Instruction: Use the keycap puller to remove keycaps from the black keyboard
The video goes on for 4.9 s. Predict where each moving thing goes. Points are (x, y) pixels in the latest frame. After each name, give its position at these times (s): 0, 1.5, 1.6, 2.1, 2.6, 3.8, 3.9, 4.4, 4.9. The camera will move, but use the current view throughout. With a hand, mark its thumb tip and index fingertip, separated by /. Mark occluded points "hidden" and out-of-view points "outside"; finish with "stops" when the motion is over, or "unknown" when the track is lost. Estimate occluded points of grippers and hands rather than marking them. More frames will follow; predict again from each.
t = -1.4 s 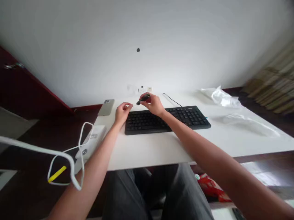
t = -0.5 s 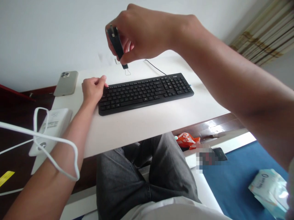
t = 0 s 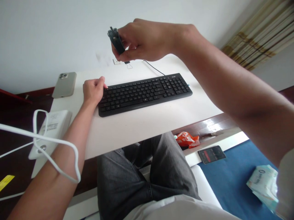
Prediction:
black keycap puller: (119, 45) (101, 66) (100, 63) (99, 64) (98, 64) (109, 75) (108, 75) (106, 73) (105, 74)
left hand: (103, 79)/(107, 88) (89, 74)/(95, 78) (88, 75)/(95, 78) (88, 76)/(95, 78) (88, 75)/(96, 78) (91, 77)/(99, 80) (93, 79)/(100, 81) (95, 90)/(99, 87) (95, 86)/(102, 91)
right hand: (120, 59)/(120, 58) (95, 79)/(96, 76) (94, 77)/(96, 74) (94, 78)/(97, 76) (94, 79)/(97, 76) (102, 83)/(100, 84) (101, 83)/(100, 84) (100, 81)/(101, 81) (102, 81)/(105, 85)

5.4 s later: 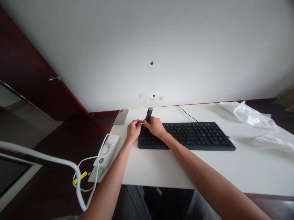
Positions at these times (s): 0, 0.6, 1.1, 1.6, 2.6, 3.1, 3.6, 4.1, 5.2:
black keycap puller: (148, 116) (151, 117) (145, 116) (150, 113) (146, 115) (147, 115) (144, 115) (144, 114) (142, 115)

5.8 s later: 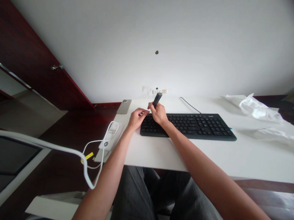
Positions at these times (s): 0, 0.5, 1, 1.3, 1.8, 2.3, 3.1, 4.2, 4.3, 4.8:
black keycap puller: (156, 101) (157, 103) (154, 106) (151, 105) (151, 107) (152, 106) (160, 103) (190, 100) stops
small black keycap: hidden hidden hidden hidden hidden hidden (141, 112) (152, 98) stops
left hand: (148, 112)/(149, 113) (144, 110)/(144, 111) (144, 113)/(146, 114) (145, 115)/(146, 115) (146, 114)/(146, 115) (145, 114)/(146, 114) (143, 111)/(143, 112) (152, 100)/(152, 101) (152, 100)/(152, 100) (149, 100)/(150, 99)
right hand: (150, 103)/(149, 109) (149, 106)/(147, 111) (148, 108)/(149, 116) (146, 109)/(148, 116) (146, 109)/(148, 115) (147, 108)/(149, 115) (153, 103)/(150, 109) (181, 100)/(178, 105) stops

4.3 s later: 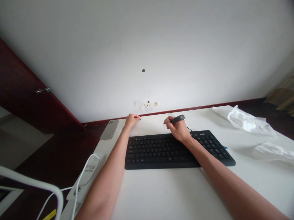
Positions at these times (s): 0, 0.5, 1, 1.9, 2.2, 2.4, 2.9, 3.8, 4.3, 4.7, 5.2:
black keycap puller: (176, 120) (176, 119) (170, 126) (169, 140) (205, 148) outside (278, 164) (271, 164) (273, 165) (270, 166) (266, 168)
black keyboard: (176, 150) (176, 150) (173, 150) (176, 167) stops
left hand: (140, 118)/(140, 119) (137, 119)/(138, 118) (159, 135)/(158, 125) (162, 199)/(167, 152) (153, 160)/(153, 137) (135, 129)/(136, 122) (136, 124)/(138, 116) (137, 124)/(139, 119) (130, 123)/(131, 119) (123, 141)/(132, 139) (126, 143)/(132, 142)
right hand: (166, 120)/(165, 125) (167, 120)/(166, 125) (167, 125)/(167, 126) (174, 140)/(170, 137) (194, 140)/(189, 139) (264, 147)/(251, 147) (246, 147)/(238, 149) (241, 148)/(234, 150) (243, 149)/(235, 151) unknown

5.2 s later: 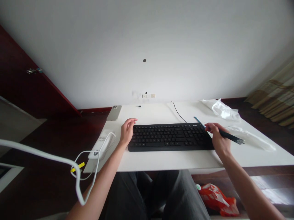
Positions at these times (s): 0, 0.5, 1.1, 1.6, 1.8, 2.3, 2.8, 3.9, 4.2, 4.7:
black keycap puller: (227, 136) (155, 108) (146, 121) (147, 120) (148, 118) stops
left hand: (133, 121)/(137, 122) (135, 125)/(139, 127) (134, 125)/(137, 127) (136, 124)/(138, 124) (136, 125)/(138, 125) (133, 124)/(136, 125) (132, 124)/(137, 127) (132, 124)/(136, 128) (134, 127)/(137, 127) (134, 127)/(137, 126)
right hand: (210, 124)/(205, 127) (145, 108)/(145, 112) (142, 118)/(141, 119) (139, 120)/(141, 124) (138, 120)/(139, 124) (139, 118)/(140, 124) (138, 117)/(141, 126) (137, 117)/(139, 127) (139, 118)/(140, 128) (139, 119)/(140, 126)

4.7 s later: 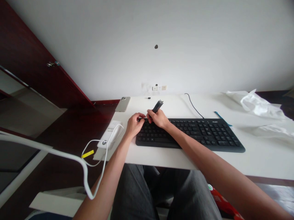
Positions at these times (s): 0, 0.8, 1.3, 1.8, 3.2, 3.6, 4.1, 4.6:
black keycap puller: (156, 109) (156, 109) (155, 110) (153, 111) (155, 109) (156, 110) (154, 112) (151, 117)

